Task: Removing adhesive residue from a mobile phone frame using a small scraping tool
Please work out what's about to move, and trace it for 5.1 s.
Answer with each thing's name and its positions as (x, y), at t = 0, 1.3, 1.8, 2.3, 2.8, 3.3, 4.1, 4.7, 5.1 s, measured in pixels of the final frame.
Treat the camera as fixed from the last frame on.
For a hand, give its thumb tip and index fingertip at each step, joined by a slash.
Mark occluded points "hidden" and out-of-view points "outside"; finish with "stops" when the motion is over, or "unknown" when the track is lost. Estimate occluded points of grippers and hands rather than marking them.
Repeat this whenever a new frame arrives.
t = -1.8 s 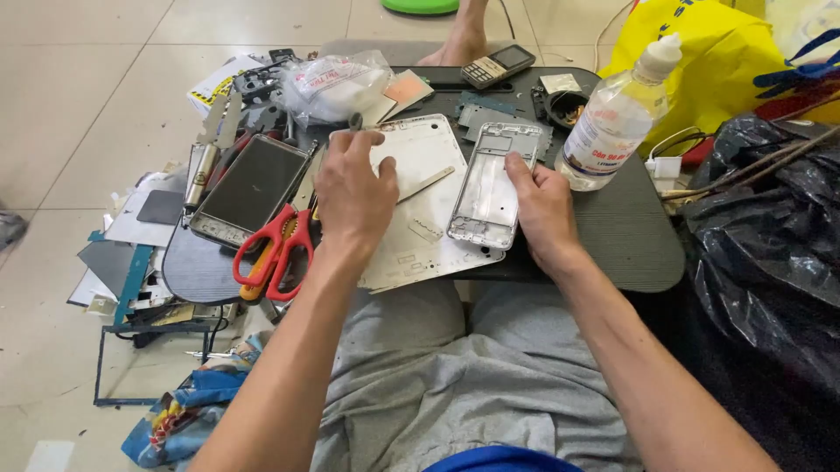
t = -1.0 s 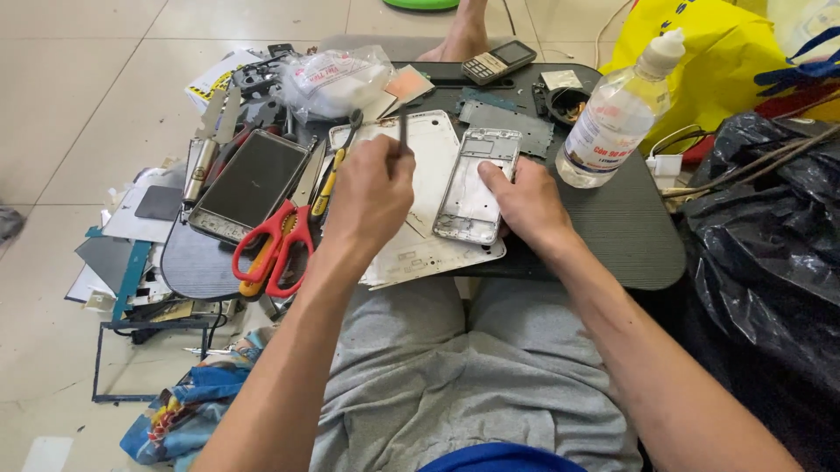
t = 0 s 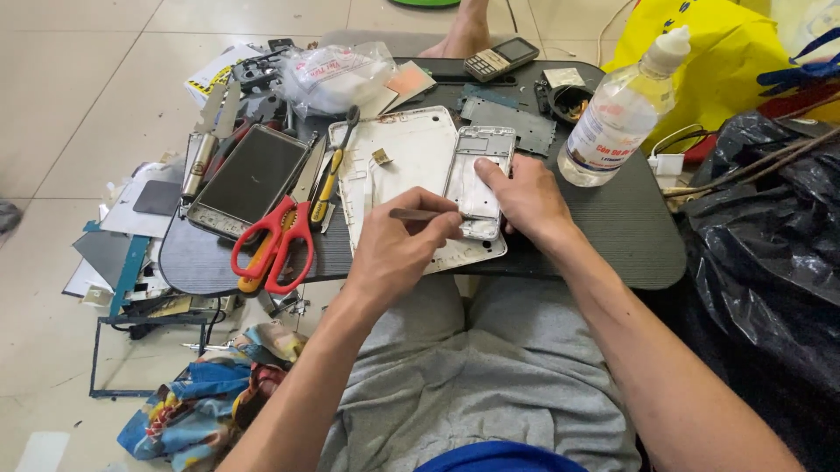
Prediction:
metal tweezers scraping tool: (433, 216) (461, 242) hidden hidden hidden hidden hidden hidden hidden
left hand: (461, 215)/(458, 211) (477, 240)/(483, 237) (478, 250)/(490, 249) (475, 255)/(494, 244) (480, 255)/(496, 240) (484, 255)/(498, 248) (488, 247)/(498, 245) (485, 243)/(496, 239) (487, 248)/(497, 249)

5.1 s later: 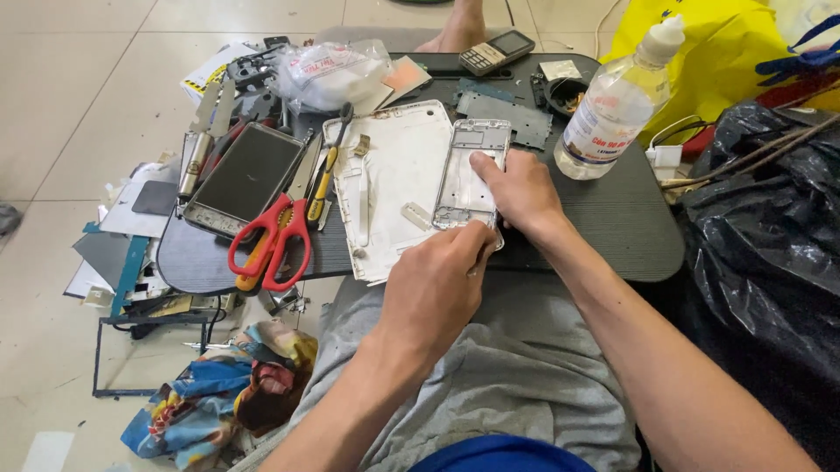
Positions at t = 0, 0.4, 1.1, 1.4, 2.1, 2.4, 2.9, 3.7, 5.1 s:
left hand: (482, 242)/(492, 243) (485, 239)/(491, 238) (483, 242)/(491, 239) (482, 244)/(491, 240) (482, 242)/(490, 241) (484, 242)/(492, 243) (483, 241)/(491, 244) (486, 239)/(489, 241) (451, 206)/(458, 207)

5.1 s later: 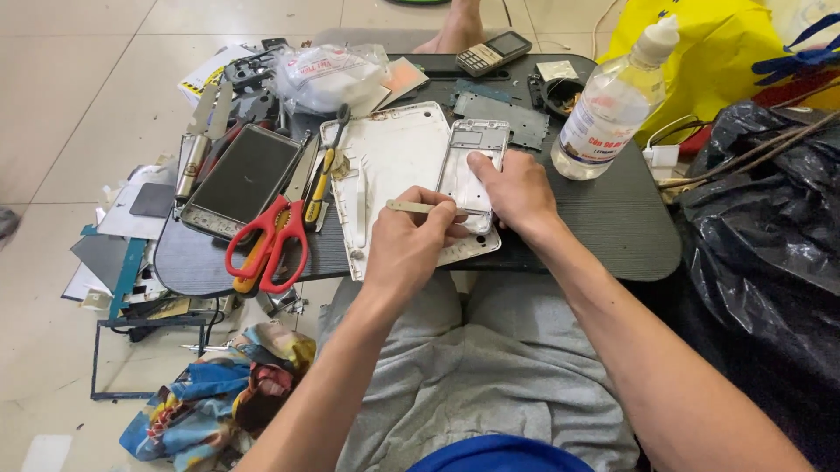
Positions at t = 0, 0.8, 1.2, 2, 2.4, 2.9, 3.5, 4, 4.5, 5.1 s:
metal tweezers scraping tool: (430, 208) (439, 190) (427, 190) (423, 188) (437, 191) (439, 189) (429, 188) stops
left hand: (449, 206)/(456, 207) (456, 193)/(457, 197) (449, 194)/(452, 196) (446, 190)/(450, 193) (457, 197)/(459, 199) (458, 195)/(459, 200) (450, 191)/(456, 195) stops

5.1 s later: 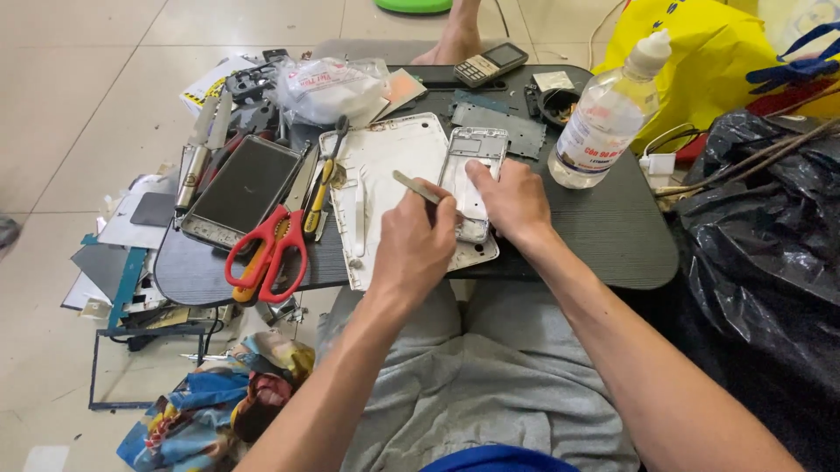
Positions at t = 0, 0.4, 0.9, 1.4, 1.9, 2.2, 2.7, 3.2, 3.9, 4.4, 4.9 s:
metal tweezers scraping tool: (429, 195) (421, 195) (419, 195) (419, 195) (422, 194) (433, 195) (431, 197) (417, 192) (437, 205) (431, 215) (438, 214)
left hand: (447, 199)/(452, 206) (437, 198)/(443, 202) (438, 198)/(443, 202) (438, 199)/(444, 203) (442, 196)/(448, 203) (456, 202)/(457, 205) (452, 204)/(457, 207) (438, 204)/(442, 208) (460, 210)/(463, 213) (462, 221)/(463, 221) (465, 221)/(468, 219)

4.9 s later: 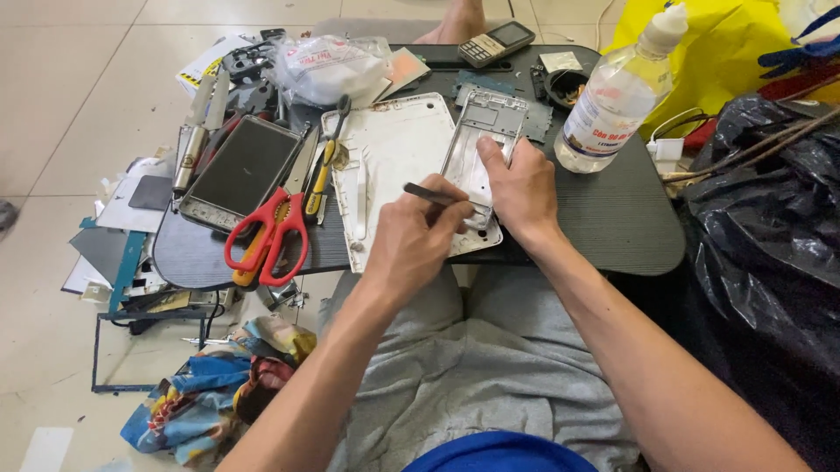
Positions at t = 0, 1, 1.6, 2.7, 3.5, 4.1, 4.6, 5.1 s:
metal tweezers scraping tool: (441, 198) (435, 197) (439, 199) (468, 249) (477, 252) (480, 255) (479, 253) (475, 244)
left hand: (469, 206)/(471, 204) (461, 202)/(464, 203) (464, 205)/(469, 204) (474, 236)/(485, 235) (480, 238)/(488, 236) (476, 238)/(489, 240) (478, 242)/(491, 237) (478, 231)/(486, 227)

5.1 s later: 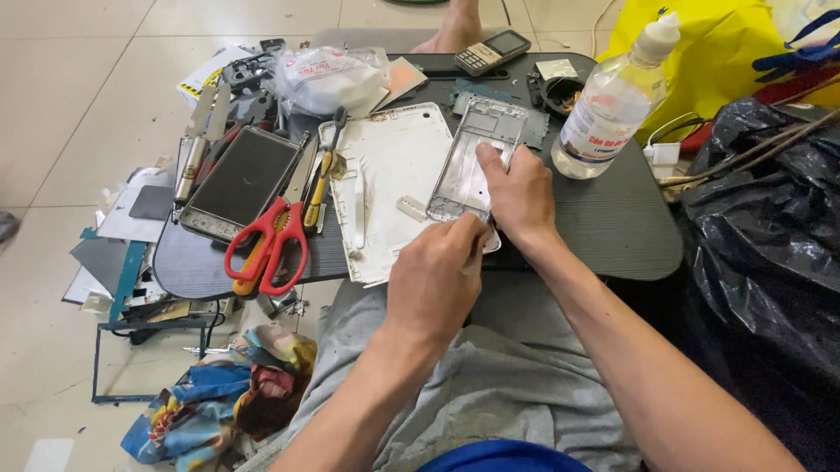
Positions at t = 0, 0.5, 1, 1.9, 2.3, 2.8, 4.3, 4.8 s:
silver phone frame: (476, 163) (512, 160) (502, 163) (490, 169) (488, 168) (491, 163) (496, 153) (497, 152)
metal tweezers scraping tool: (474, 249) (395, 203) (333, 167) hidden hidden (416, 178) hidden hidden
yellow and black toothbrush: (327, 164) (334, 143) (325, 152) (425, 233) (441, 236) (423, 182) (415, 198) (437, 211)
left hand: (476, 237)/(484, 233) (336, 142)/(346, 146) (327, 181)/(320, 181) (421, 247)/(410, 256) (433, 254)/(430, 252) (422, 195)/(412, 189) (410, 202)/(413, 195) (427, 212)/(432, 205)
right hand: (484, 145)/(501, 180) (517, 146)/(522, 148) (506, 144)/(512, 150) (501, 156)/(508, 179) (494, 160)/(497, 175) (486, 164)/(500, 168) (501, 152)/(508, 174) (500, 153)/(510, 177)

